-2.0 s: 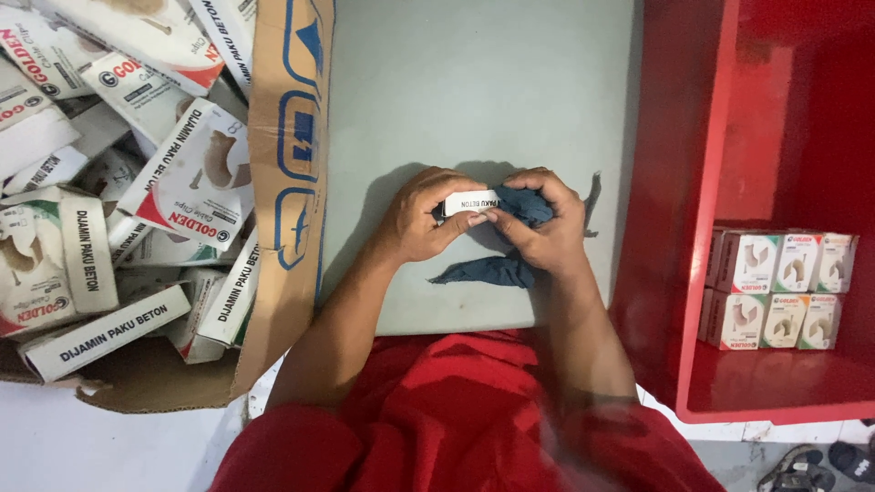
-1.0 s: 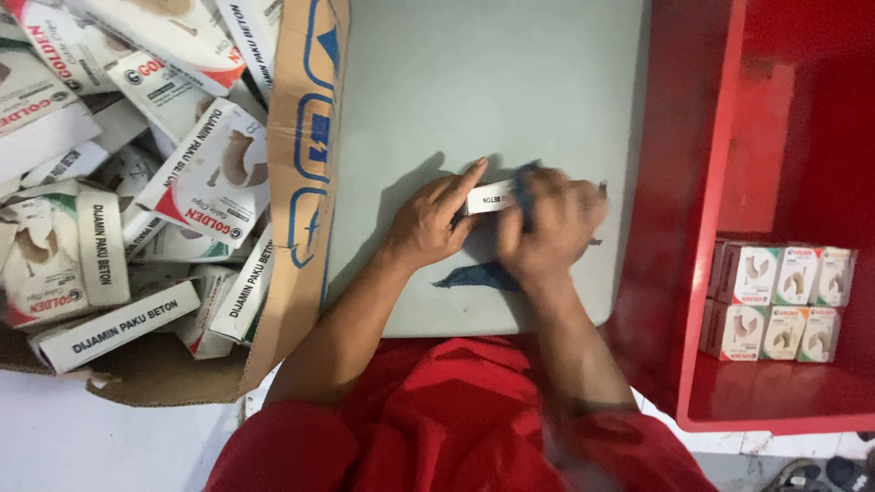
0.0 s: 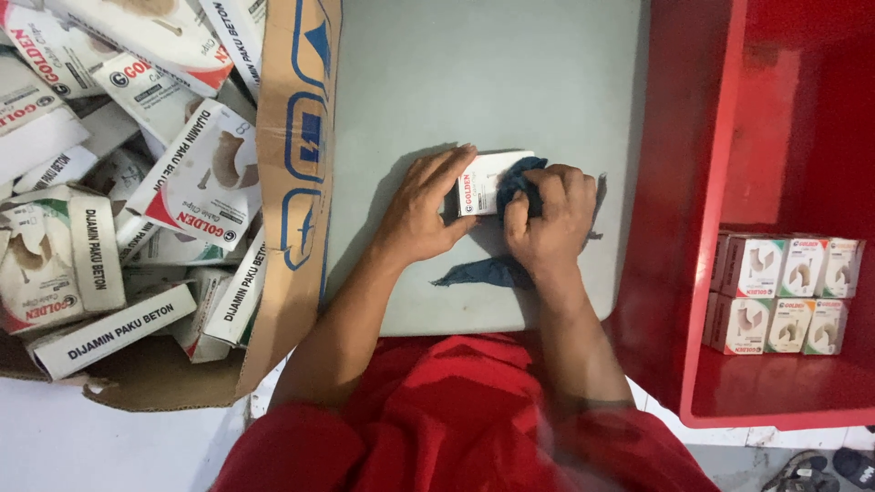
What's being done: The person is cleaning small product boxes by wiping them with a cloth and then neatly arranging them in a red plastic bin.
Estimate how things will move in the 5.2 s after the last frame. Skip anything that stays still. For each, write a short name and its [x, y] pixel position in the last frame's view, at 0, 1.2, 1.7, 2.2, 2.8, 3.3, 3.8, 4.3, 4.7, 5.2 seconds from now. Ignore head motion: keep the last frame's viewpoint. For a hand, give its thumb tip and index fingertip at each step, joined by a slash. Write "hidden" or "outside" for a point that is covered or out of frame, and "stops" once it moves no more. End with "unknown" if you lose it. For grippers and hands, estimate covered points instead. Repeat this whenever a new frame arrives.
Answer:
small white Golden cable clip box: [494, 183] [497, 184] [499, 175] [500, 172] [503, 170] [497, 189] [499, 190] [505, 189] [523, 180] [517, 180]
dark blue cloth rag: [522, 212] [521, 216] [551, 227] [559, 226] [564, 224] [527, 249] [529, 244] [545, 214] [561, 221] [555, 215]
left hand: [471, 220]/[473, 147] [468, 221]/[471, 149] [467, 221]/[470, 144] [466, 224]/[470, 144] [462, 222]/[465, 134] [476, 229]/[479, 146] [471, 226]/[487, 156] [488, 214]/[493, 170] [479, 210]/[481, 162] [474, 199]/[486, 180]
right hand: [517, 194]/[519, 172] [507, 204]/[513, 184] [475, 224]/[465, 192] [469, 221]/[463, 182] [461, 218]/[459, 182] [517, 186]/[535, 153] [499, 208]/[506, 177] [532, 185]/[545, 168] [468, 215]/[476, 194] [487, 214]/[496, 193]

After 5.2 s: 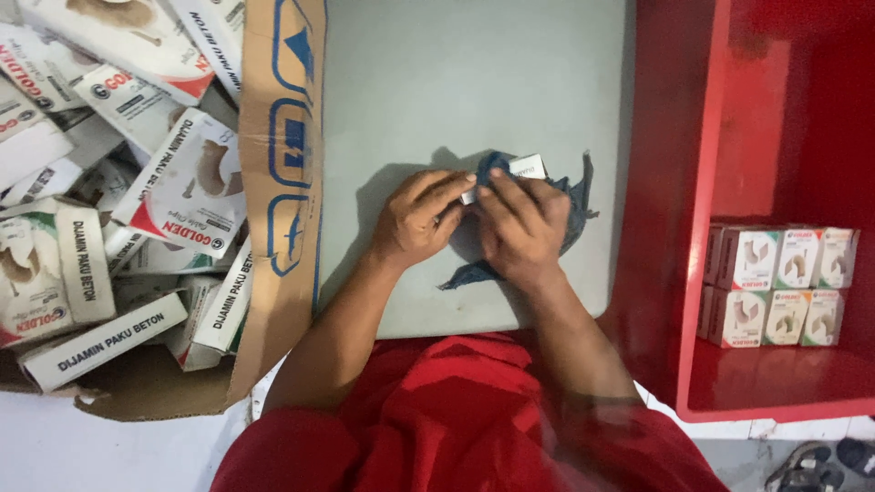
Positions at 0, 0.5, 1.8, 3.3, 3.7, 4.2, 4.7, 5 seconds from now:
small white Golden cable clip box: [506, 178] [489, 193] [488, 192] [493, 184] [500, 185] [495, 181] [491, 179] [481, 193]
dark blue cloth rag: [544, 212] [529, 204] [527, 206] [509, 211] [512, 217] [527, 210] [519, 202] [509, 210]
left hand: [464, 199]/[474, 179] [472, 208]/[471, 184] [473, 213]/[471, 185] [475, 204]/[464, 200] [472, 201]/[465, 186] [462, 204]/[457, 190] [463, 208]/[461, 186] [471, 210]/[464, 183]
right hand: [477, 213]/[484, 192] [492, 215]/[486, 188] [488, 216]/[490, 189] [510, 194]/[514, 172] [533, 196]/[534, 169] [476, 241]/[479, 199] [468, 229]/[466, 199] [513, 207]/[519, 180]

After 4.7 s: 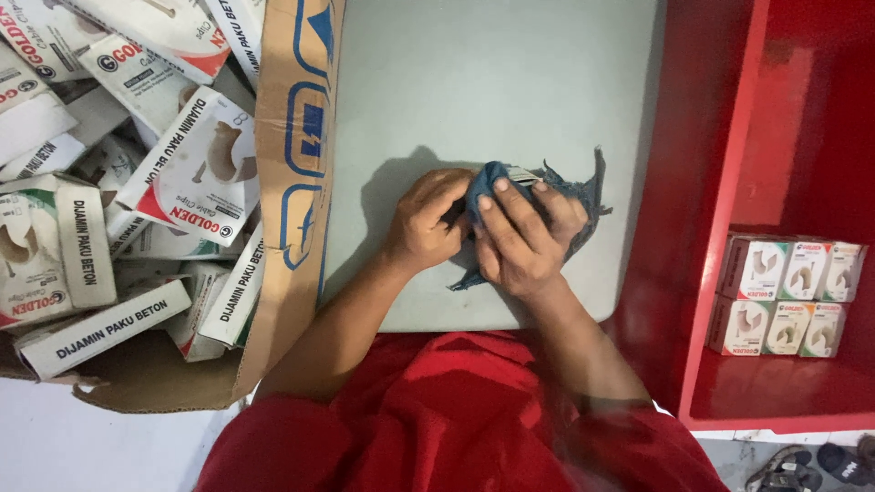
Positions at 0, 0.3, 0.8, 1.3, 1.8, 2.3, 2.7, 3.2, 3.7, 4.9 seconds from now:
small white Golden cable clip box: [511, 179] [500, 193] [497, 198] [486, 191] [500, 183] [513, 173] [511, 173] [502, 183] [499, 191] [502, 180]
dark blue cloth rag: [540, 205] [528, 212] [528, 208] [538, 212] [564, 215] [569, 213] [569, 217] [533, 215] [540, 214] [554, 213]
left hand: [479, 207]/[480, 185] [487, 210]/[483, 182] [482, 209]/[490, 185] [484, 204]/[476, 178] [477, 205]/[475, 180] [470, 197]/[475, 162] [477, 193]/[475, 161] [485, 200]/[477, 171] [479, 203]/[485, 177] [469, 199]/[475, 169]
right hand: [484, 229]/[485, 199] [532, 210]/[541, 182] [511, 221]/[518, 190] [504, 221]/[511, 188] [482, 215]/[485, 184] [474, 220]/[477, 182] [471, 221]/[480, 181] [537, 210]/[557, 178] [502, 227]/[506, 192] [493, 216]/[496, 180]

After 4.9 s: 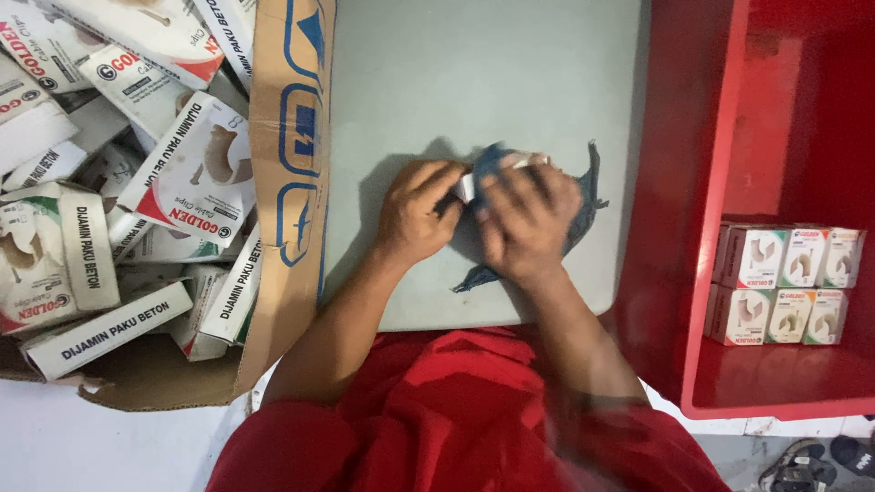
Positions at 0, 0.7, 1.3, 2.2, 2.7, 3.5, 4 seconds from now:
small white Golden cable clip box: [495, 175] [469, 150] [480, 168] [468, 161] [464, 160] [467, 171] [466, 177]
dark blue cloth rag: [547, 205] [532, 215] [552, 211] [552, 211] [552, 211] [528, 214] [514, 187]
left hand: [464, 195]/[468, 165] [433, 166]/[416, 130] [441, 175]/[429, 126] [445, 178]/[422, 124] [447, 186]/[409, 126] [463, 211]/[446, 132] [465, 215]/[461, 147]
right hand: [487, 210]/[489, 175] [486, 203]/[502, 173] [494, 201]/[542, 148] [495, 182]/[522, 141] [469, 194]/[482, 149] [503, 218]/[514, 159] [493, 174]/[498, 130]

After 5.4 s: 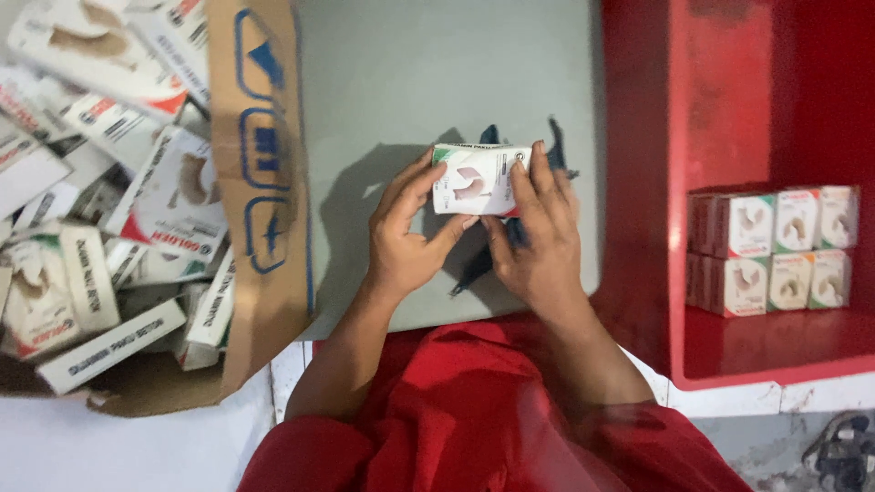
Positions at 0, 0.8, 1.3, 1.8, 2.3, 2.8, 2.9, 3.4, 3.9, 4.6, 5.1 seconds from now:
small white Golden cable clip box: [481, 180] [788, 237] [788, 254] [709, 252] [702, 235] [654, 234] [671, 229] [665, 237] [692, 238] [699, 239] [717, 238]
left hand: [466, 214]/[438, 162] [754, 258]/[802, 209] [753, 254]/[794, 228] [708, 248]/[704, 247] [716, 236]/[698, 241] [686, 227]/[673, 226] [664, 231]/[677, 220] [659, 231]/[638, 226] [682, 231]/[674, 221] [680, 227]/[679, 217] [682, 252]/[686, 245]
right hand: [484, 215]/[512, 161] [744, 272]/[823, 250] [747, 327]/[818, 275] [671, 285]/[688, 260] [663, 247]/[670, 243] [599, 253]/[600, 255] [618, 236]/[620, 237] [613, 255]/[627, 244] [646, 260]/[645, 263] [622, 284]/[616, 288] [774, 319]/[755, 268]

